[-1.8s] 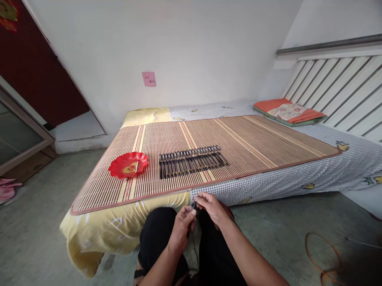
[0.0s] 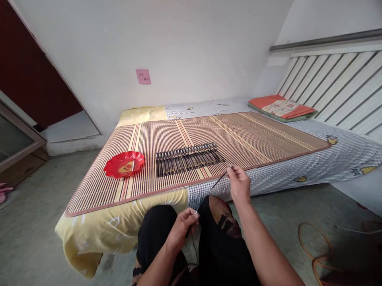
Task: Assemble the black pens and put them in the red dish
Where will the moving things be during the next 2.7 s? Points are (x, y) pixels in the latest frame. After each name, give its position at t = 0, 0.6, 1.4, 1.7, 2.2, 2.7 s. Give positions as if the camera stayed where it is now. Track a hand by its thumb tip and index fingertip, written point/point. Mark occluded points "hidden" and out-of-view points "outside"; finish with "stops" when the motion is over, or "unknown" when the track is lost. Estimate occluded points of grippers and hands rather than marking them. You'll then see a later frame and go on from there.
black pen: (221, 178) (206, 188) (199, 201) (199, 201) (199, 201) (196, 203)
right hand: (226, 168)/(226, 167) (202, 186)/(202, 186) (202, 189)/(200, 190) (203, 190)/(201, 190) (202, 190)/(200, 192) (198, 191)/(197, 193)

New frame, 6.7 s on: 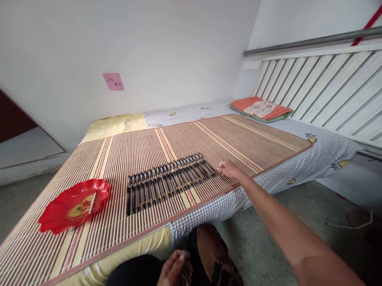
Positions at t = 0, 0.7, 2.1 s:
left hand: (183, 253)/(190, 258) (186, 255)/(187, 268) (178, 266)/(172, 281)

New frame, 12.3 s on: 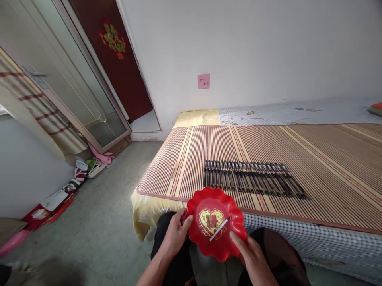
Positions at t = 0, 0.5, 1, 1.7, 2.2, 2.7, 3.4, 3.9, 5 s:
red scalloped dish: (215, 223) (182, 181) (177, 168) (177, 167) stops
white pen refill: (219, 230) (187, 185) (182, 171) (181, 171) (181, 171) (180, 171) (181, 170) (181, 168) (173, 184)
left hand: (196, 215)/(196, 216) (168, 182)/(168, 186) (166, 169)/(164, 170) unknown
right hand: (232, 230)/(226, 227) (247, 244)/(246, 229) (253, 243)/(253, 230) (253, 243)/(252, 231) stops

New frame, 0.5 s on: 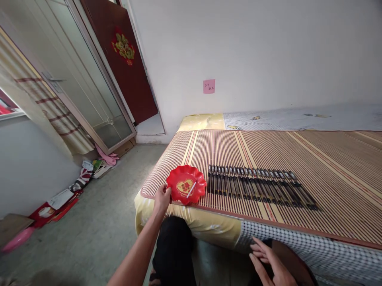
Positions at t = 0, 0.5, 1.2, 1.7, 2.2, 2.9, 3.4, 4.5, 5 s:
red scalloped dish: (186, 185) (181, 171) stops
white pen refill: (191, 190) (186, 175) (185, 175) (185, 175) (183, 174) (185, 173) (185, 172) (177, 188) hidden
left hand: (172, 185)/(171, 190) (170, 172)/(168, 173) unknown
right hand: (254, 255)/(252, 240) (261, 255)/(260, 240) (260, 255)/(259, 242) (260, 254)/(259, 243) stops

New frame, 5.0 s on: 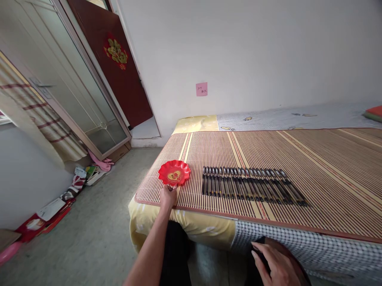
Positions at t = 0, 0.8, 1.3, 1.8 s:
red scalloped dish: (174, 173) (172, 167) (139, 183) (141, 186)
left hand: (174, 188)/(172, 192) (166, 175)/(168, 177) (134, 198)/(131, 203) (136, 200)/(132, 207)
right hand: (255, 254)/(252, 245) (223, 227)/(218, 224) (175, 193)/(175, 191) (175, 189)/(174, 187)

